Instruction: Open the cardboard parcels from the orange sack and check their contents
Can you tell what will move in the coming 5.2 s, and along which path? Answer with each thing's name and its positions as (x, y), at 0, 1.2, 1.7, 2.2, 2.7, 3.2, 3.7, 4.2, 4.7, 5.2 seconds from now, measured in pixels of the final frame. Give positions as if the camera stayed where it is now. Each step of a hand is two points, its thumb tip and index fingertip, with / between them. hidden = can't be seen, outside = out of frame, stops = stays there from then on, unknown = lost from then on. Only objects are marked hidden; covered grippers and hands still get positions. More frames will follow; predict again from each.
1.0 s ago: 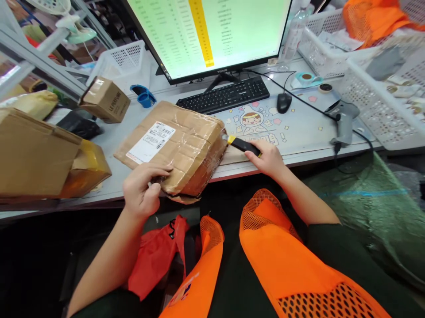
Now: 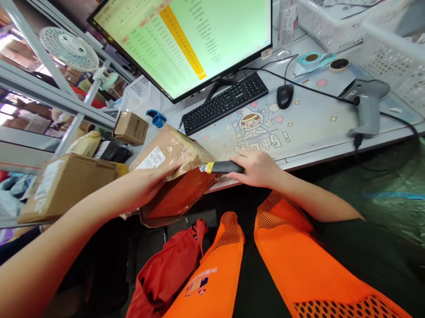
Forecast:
large taped cardboard box with shipping label: (169, 175) (163, 168) (168, 167) (163, 173) (152, 185) (137, 183) (135, 178) (140, 180) (139, 178) (143, 177)
black and yellow utility knife: (224, 167) (204, 167) (222, 208) (212, 186) (176, 130) (210, 169) (183, 171) (212, 184) (212, 195) (244, 140)
smaller cardboard box with white lettering: hidden hidden (166, 180) (172, 199) (117, 159) (126, 171) (126, 170) (129, 169) (129, 168) (127, 165)
left hand: (163, 179)/(179, 165) (147, 183)/(152, 192) (156, 170)/(147, 158) (149, 212)/(164, 202) (89, 175)/(91, 167) (180, 175)/(159, 175) (175, 193)/(149, 179) (169, 189)/(148, 166) (180, 197)/(145, 176) (182, 188)/(147, 172)
right hand: (227, 175)/(230, 162) (210, 171)/(211, 159) (229, 214)/(229, 203) (210, 200)/(213, 199) (170, 129)/(181, 130) (215, 180)/(208, 166) (201, 173)/(179, 160) (220, 188)/(204, 171) (222, 199)/(207, 183) (242, 145)/(243, 136)

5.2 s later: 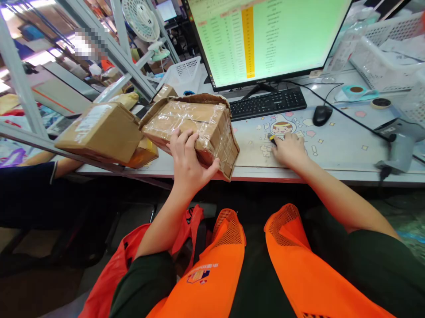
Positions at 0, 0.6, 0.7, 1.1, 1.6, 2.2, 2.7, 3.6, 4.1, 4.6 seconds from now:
large taped cardboard box with shipping label: (191, 137) (184, 135) (182, 135) (176, 139) (179, 142) (180, 148) (177, 151) (181, 131) (187, 123) (187, 118)
black and yellow utility knife: (274, 140) (254, 135) (254, 135) (254, 135) (272, 140) (265, 117) (245, 120) (291, 141) (287, 143) (287, 143)
smaller cardboard box with white lettering: (185, 122) (179, 127) (176, 127) (174, 130) (175, 128) (176, 135) (174, 141) (175, 117) (177, 111) (180, 111)
left hand: (215, 160)/(198, 133) (212, 170)/(189, 150) (213, 172)/(189, 152) (215, 167)/(192, 152) (213, 155)/(191, 143) (228, 153)/(214, 138) (231, 152)/(218, 136) (197, 151)/(190, 133) (204, 148)/(194, 145) (193, 150)/(179, 161)
right hand: (270, 145)/(272, 137) (197, 154)/(209, 151) (198, 155)/(213, 152) (212, 139)/(220, 146) (270, 136)/(278, 126) (273, 123)/(262, 118) (250, 128)/(261, 123) (291, 137)/(293, 134) (185, 139)/(197, 143) (192, 149)/(217, 150)

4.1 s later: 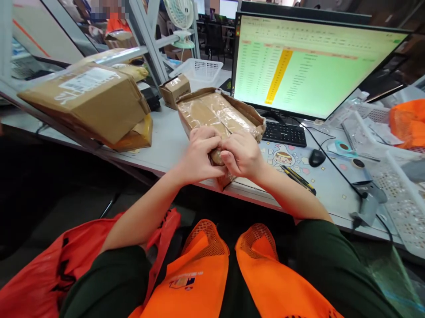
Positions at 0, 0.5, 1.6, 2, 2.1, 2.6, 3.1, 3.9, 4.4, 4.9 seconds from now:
large taped cardboard box with shipping label: (220, 134) (222, 130) (216, 148) (217, 145) (220, 145) (223, 143) (210, 92) (222, 144) (224, 133) (203, 155)
smaller cardboard box with white lettering: (216, 119) (218, 120) (213, 127) (214, 127) (219, 128) (223, 128) (211, 98) (226, 146) (227, 140) (243, 143)
left hand: (227, 163)/(218, 157) (217, 162)/(196, 168) (187, 126)/(188, 129) (182, 131)/(182, 120) (182, 126)/(182, 122) (194, 103)/(189, 112) (186, 88)/(163, 67) (213, 119)/(205, 122) (203, 100)/(189, 111) (146, 89)/(153, 91)
right hand: (218, 152)/(221, 155) (224, 164)/(242, 170) (218, 166)/(210, 129) (224, 162)/(231, 142) (232, 156)/(246, 151) (240, 144)/(256, 130) (240, 153)/(254, 110) (207, 159)/(214, 137) (202, 159)/(208, 151) (244, 168)/(246, 162)

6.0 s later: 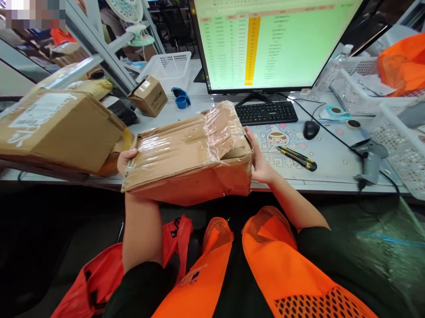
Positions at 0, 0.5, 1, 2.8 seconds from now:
large taped cardboard box with shipping label: (193, 155) (192, 151) (181, 146) hidden
right hand: (237, 175)/(240, 134) (239, 183)/(227, 147) (228, 186)/(232, 141) unknown

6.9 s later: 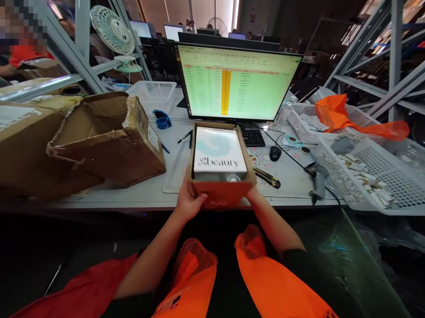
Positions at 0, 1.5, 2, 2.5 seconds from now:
smaller cardboard box with white lettering: (221, 168) (209, 163) (201, 163) (195, 163)
white beauty product box: (219, 152) (291, 85) (293, 165) (296, 168)
light blue product box: hidden (199, 164) (198, 171) (196, 176)
small plastic-wrapped item: (232, 178) hidden hidden (212, 193)
left hand: (204, 189)/(198, 170) (207, 139)/(210, 112) unknown
right hand: (223, 168)/(220, 163) (311, 127)/(334, 79) (298, 186)/(297, 173) (211, 210)/(233, 185)

